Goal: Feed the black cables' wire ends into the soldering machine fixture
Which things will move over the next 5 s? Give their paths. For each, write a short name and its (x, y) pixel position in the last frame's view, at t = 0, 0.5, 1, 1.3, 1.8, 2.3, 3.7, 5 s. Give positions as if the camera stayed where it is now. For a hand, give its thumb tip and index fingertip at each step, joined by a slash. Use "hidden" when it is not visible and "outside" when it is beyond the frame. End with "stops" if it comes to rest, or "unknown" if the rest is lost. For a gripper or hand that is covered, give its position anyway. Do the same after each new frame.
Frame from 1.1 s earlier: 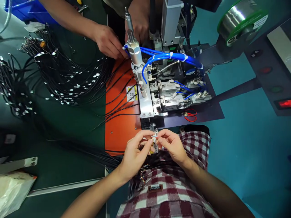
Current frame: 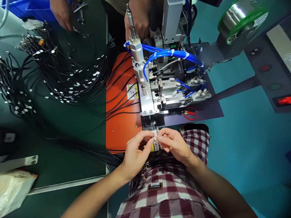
black cable with stripped wire ends: (93, 147) (94, 150) (95, 146) (95, 146) (94, 146) (94, 146) (100, 147) (98, 148)
right hand: (158, 137)/(159, 139) (160, 141)/(158, 142) (154, 142)/(153, 144) (152, 142)/(153, 145) (162, 138)/(161, 137) (161, 139)/(161, 141) (160, 134)/(159, 136) (159, 133)/(161, 137)

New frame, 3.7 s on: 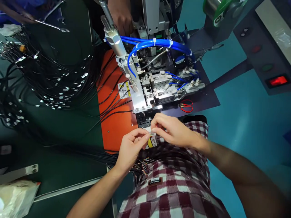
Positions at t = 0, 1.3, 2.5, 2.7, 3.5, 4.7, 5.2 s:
black cable with stripped wire ends: (93, 148) (92, 150) (100, 139) stops
left hand: (150, 135)/(150, 136) (151, 133)/(149, 134) (142, 124)/(148, 119) stops
right hand: (154, 129)/(153, 132) (154, 129)/(157, 132) (151, 116)/(154, 120) (151, 116)/(153, 120) (152, 117)/(154, 120) stops

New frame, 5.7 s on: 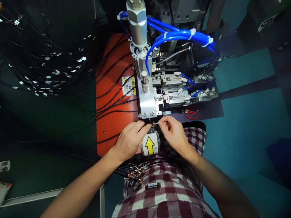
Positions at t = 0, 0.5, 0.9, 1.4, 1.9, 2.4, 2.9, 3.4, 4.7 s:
black cable with stripped wire ends: (94, 144) (92, 144) (93, 144) (93, 144) (92, 145) (93, 145) (86, 147) (85, 142) (68, 126)
left hand: (145, 130)/(151, 125) (145, 130)/(150, 124) (145, 130)/(150, 125) (144, 130)/(150, 124) (145, 132)/(150, 124) (147, 131)/(154, 124) (134, 136)/(142, 126) (134, 139)/(138, 125) (96, 163)/(103, 161)
right hand: (159, 122)/(158, 124) (156, 122)/(156, 125) (157, 120)/(157, 125) (157, 127)/(156, 130) (157, 123)/(159, 126) (156, 120)/(157, 124) (157, 121)/(157, 124) (164, 121)/(161, 123) (173, 148)/(172, 151)

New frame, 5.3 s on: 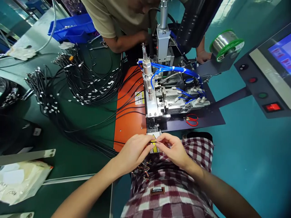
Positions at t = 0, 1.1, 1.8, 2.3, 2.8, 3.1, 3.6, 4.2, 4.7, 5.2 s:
black cable with stripped wire ends: (93, 144) (99, 142) (97, 142) (96, 143) (97, 142) (98, 140) (96, 141) (93, 142) stops
left hand: (151, 147)/(153, 145) (152, 144)/(154, 146) (151, 140)/(150, 145) (150, 139)/(149, 145) (152, 142)/(151, 146) (154, 141)/(154, 143) (149, 139)/(149, 141) (147, 138)/(145, 143) (149, 139)/(148, 142) (149, 138)/(148, 142)
right hand: (156, 143)/(156, 144) (159, 135)/(161, 141) (159, 149)/(155, 136) (162, 145)/(160, 135) (157, 140)/(158, 140) (154, 139)/(156, 141) (142, 145)/(142, 151) (141, 148)/(140, 155) (144, 148)/(143, 157) (143, 146)/(144, 156)

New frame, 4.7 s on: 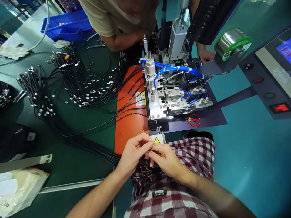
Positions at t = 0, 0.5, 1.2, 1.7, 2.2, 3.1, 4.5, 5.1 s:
left hand: (154, 142)/(153, 146) (153, 141)/(153, 145) (154, 146)/(155, 147) (156, 151)/(159, 152) (157, 149)/(157, 151) (157, 147)/(155, 147) (155, 144)/(153, 146) (154, 144)/(153, 147)
right hand: (147, 151)/(148, 161) (147, 150)/(148, 160) (162, 145)/(162, 146) (161, 150)/(161, 153) (160, 148)/(160, 151) (156, 148)/(159, 152) (155, 144)/(156, 145) (155, 144)/(157, 148)

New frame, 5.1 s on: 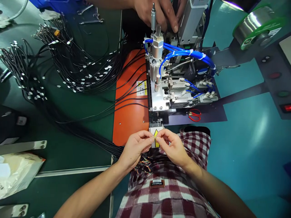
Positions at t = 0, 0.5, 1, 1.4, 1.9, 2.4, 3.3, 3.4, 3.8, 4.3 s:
black cable with stripped wire ends: (94, 137) (94, 138) (101, 136) (109, 130) (112, 130) stops
left hand: (155, 137)/(154, 139) (158, 139)/(155, 141) (163, 142)/(162, 143) (156, 127)/(159, 124) (153, 125)/(159, 120) (153, 124)/(159, 120) (152, 124)/(159, 119) (152, 124)/(159, 119) (153, 124)/(159, 120) (153, 126)/(159, 120)
right hand: (156, 137)/(157, 140) (158, 139)/(157, 142) (163, 138)/(165, 144) (165, 121)/(166, 125) (164, 119)/(164, 122) stops

